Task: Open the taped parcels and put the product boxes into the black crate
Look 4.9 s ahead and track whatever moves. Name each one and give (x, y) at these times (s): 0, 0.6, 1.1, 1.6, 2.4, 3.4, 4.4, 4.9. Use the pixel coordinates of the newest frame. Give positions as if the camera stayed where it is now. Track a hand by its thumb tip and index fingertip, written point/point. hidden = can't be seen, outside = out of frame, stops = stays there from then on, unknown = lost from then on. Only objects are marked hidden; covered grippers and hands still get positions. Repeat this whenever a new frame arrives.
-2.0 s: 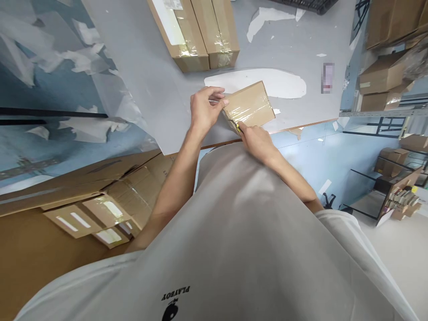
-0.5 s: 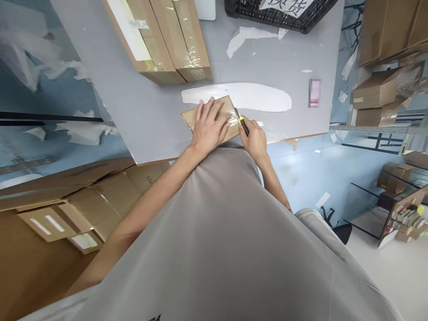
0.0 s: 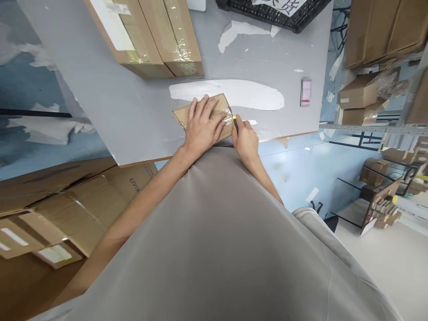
small taped cardboard parcel: (205, 119) (206, 118) (209, 120) (215, 120) (186, 128) (209, 123) stops
yellow and black utility knife: (235, 121) (237, 122) (241, 134) (256, 122) (224, 119) (241, 117) (199, 128) (194, 128)
left hand: (228, 122)/(228, 115) (231, 121)/(232, 109) (230, 121)/(230, 113) (223, 115)/(213, 104) (151, 138)/(148, 131) (181, 121)/(179, 126) (178, 118)/(183, 126) (185, 125)/(185, 126)
right hand: (232, 127)/(234, 114) (235, 126)/(239, 120) (245, 138)/(242, 132) (255, 124)/(253, 119) (215, 117)/(222, 126) (236, 118)/(237, 123) (198, 132)/(204, 131) (195, 129)/(198, 128)

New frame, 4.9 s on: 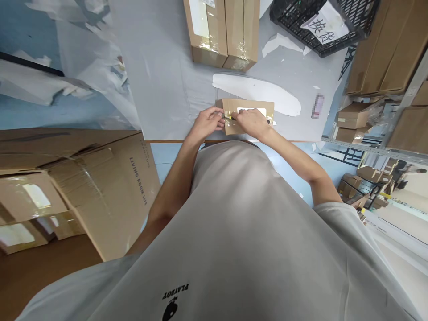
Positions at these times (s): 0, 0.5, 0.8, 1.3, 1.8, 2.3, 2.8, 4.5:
yellow and black utility knife: (233, 118) (239, 118) (255, 117) (279, 119) (252, 116) (260, 117) (277, 126) (281, 113)
left hand: (227, 113)/(224, 114) (232, 122)/(227, 113) (230, 119)/(226, 111) (226, 117)/(218, 109) (230, 117)/(217, 110) (232, 116)/(222, 108) (234, 121)/(226, 113) (236, 111)/(232, 110)
right hand: (237, 119)/(235, 119) (242, 120)/(240, 119) (255, 120)/(254, 118) (280, 120)/(276, 120) (256, 119)/(249, 117) (262, 121)/(258, 121) (283, 129)/(275, 128) (272, 113)/(272, 116)

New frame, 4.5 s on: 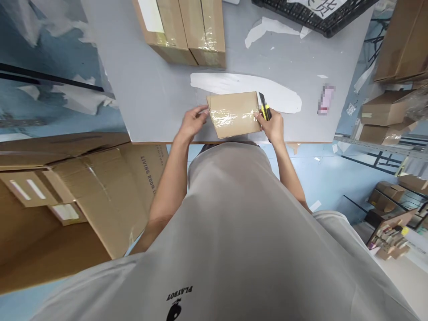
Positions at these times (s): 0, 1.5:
yellow and black utility knife: (265, 110) (221, 131)
right hand: (252, 110)/(257, 114) (220, 138)/(225, 133)

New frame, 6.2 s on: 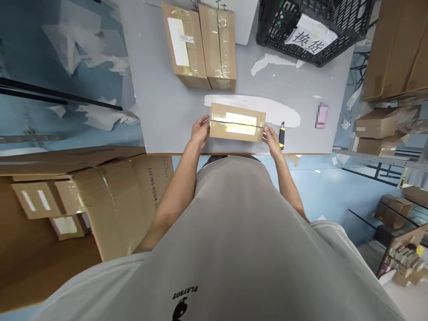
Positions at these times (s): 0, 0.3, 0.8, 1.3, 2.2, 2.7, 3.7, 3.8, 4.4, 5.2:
small taped cardboard parcel: (237, 123) (236, 124) (240, 124) (253, 127) (257, 128) (244, 127) stops
white packing wrap: hidden hidden (238, 124) (238, 124) (238, 124) (238, 124) (237, 119) (237, 118) (240, 116) (244, 118)
right hand: (264, 123)/(259, 125) (263, 117)/(262, 115) (243, 120)/(255, 102) (258, 124)/(265, 112) (253, 142)/(251, 134) (252, 141)/(249, 134) (241, 127)/(234, 118) (243, 128)/(238, 123) (243, 128)/(238, 121) (240, 130)/(234, 125)

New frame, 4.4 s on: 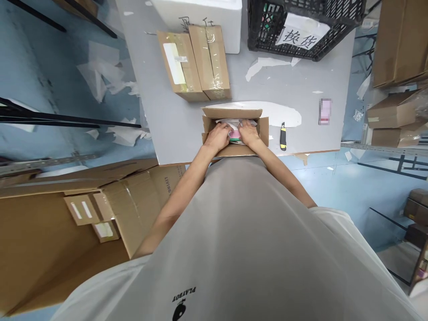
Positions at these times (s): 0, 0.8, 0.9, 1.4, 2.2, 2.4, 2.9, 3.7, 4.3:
green and pink product box: (235, 135) (234, 135) (233, 136) (230, 135) (217, 128) (214, 120) (218, 122) (217, 108) (216, 116)
white packing wrap: (233, 124) (233, 126) (232, 127) (229, 136) stops
left hand: (228, 138)/(234, 132) (228, 139)/(230, 127) (226, 139)/(230, 127) (222, 147)/(222, 120) (202, 131)/(188, 108) (207, 115)/(194, 96) (196, 76)/(205, 86) (203, 83)/(184, 65) (199, 90)/(206, 86)
right hand: (242, 133)/(238, 126) (240, 135)/(234, 131) (240, 135)/(234, 131) (241, 142)/(235, 126) (235, 149)/(238, 121) (226, 143)/(234, 120) (232, 144)/(226, 138) (226, 133)/(233, 110) (234, 131)/(227, 138)

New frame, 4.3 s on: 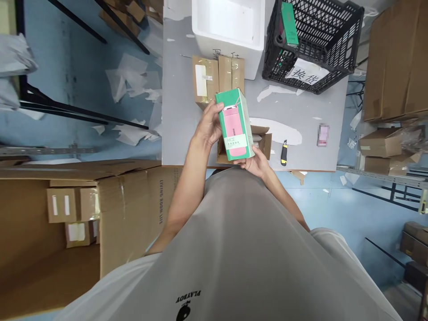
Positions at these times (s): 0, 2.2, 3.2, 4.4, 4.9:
green and pink product box: (235, 125) (242, 116) (240, 121) (239, 122) (240, 126)
left hand: (223, 104)/(227, 102) (239, 145)/(223, 125) (242, 149)/(226, 134) (242, 148)/(227, 134) (237, 148)/(231, 139)
right hand: (244, 140)/(235, 146) (231, 130)/(252, 110) (228, 134)/(248, 108) (231, 129)/(248, 111) (237, 128)/(243, 115)

